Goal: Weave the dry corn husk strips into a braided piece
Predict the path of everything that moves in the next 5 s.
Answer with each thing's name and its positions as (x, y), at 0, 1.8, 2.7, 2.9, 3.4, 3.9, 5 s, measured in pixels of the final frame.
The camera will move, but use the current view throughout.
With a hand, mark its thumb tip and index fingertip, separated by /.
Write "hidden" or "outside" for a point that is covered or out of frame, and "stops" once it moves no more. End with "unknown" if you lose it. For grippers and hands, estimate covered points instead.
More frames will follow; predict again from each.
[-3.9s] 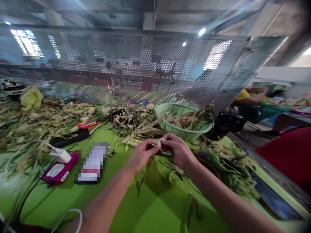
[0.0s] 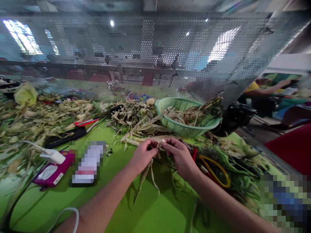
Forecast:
left hand: (161, 149)/(160, 148) (160, 148)/(159, 147) (162, 150)/(160, 148) (159, 146)/(158, 147) (159, 146)/(159, 147) (159, 149)/(158, 147) (156, 142)/(154, 142)
right hand: (162, 142)/(164, 145) (158, 145)/(162, 144) (159, 144)/(163, 141) (160, 142)/(163, 143) (163, 140)/(164, 144) (162, 141)/(162, 144) (155, 150)/(157, 149)

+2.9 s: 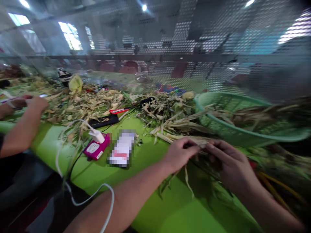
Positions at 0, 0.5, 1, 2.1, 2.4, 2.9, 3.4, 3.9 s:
left hand: (202, 149)/(200, 150) (204, 149)/(201, 151) (203, 153)/(200, 150) (198, 144)/(194, 143) (198, 145)/(194, 145) (198, 142)/(194, 143) (199, 140)/(193, 142) (201, 140)/(198, 144)
right hand: (206, 145)/(208, 146) (211, 144)/(209, 148) (209, 144)/(206, 148) (197, 152)/(198, 152) (196, 152)/(197, 153) (197, 156)/(203, 155) (198, 154)/(200, 153) (204, 149)/(203, 150)

